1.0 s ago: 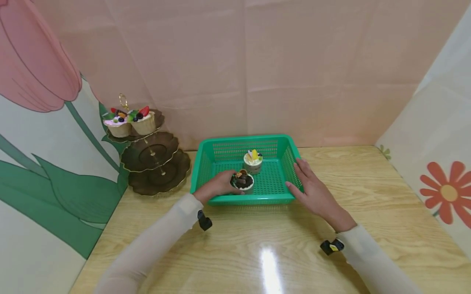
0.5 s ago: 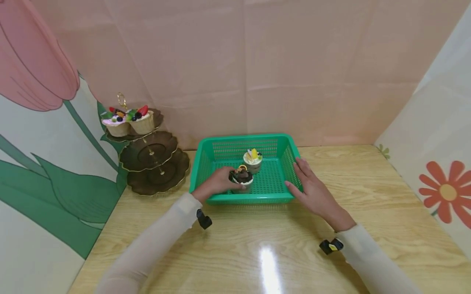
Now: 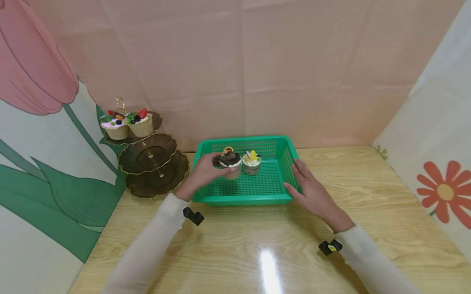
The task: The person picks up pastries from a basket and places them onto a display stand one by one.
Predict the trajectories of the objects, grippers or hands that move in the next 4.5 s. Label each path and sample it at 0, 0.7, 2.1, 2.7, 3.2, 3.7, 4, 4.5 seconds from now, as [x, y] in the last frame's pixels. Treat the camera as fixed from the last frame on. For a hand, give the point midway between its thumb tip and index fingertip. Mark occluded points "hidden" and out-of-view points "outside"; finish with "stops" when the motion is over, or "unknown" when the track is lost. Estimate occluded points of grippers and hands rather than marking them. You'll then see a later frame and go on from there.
chocolate-topped cupcake: [230, 163] [183, 150] [156, 151] stops
left hand: [239, 165] [191, 150] [161, 154] [153, 158] [185, 152] [226, 146] [240, 140] [251, 142]

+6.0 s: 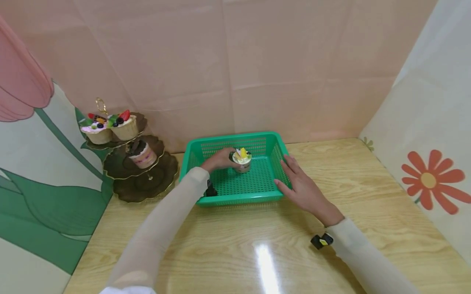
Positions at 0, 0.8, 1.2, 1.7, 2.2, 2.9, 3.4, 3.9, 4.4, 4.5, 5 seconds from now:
cream cupcake with yellow fruit: [242, 160] [239, 154] [235, 135] [224, 135] [208, 152] [172, 172] [142, 179] [115, 173] [108, 166] [109, 165] [112, 161]
left hand: [249, 159] [248, 155] [243, 135] [231, 134] [215, 150] [179, 171] [148, 178] [121, 173] [114, 165] [115, 164] [118, 159]

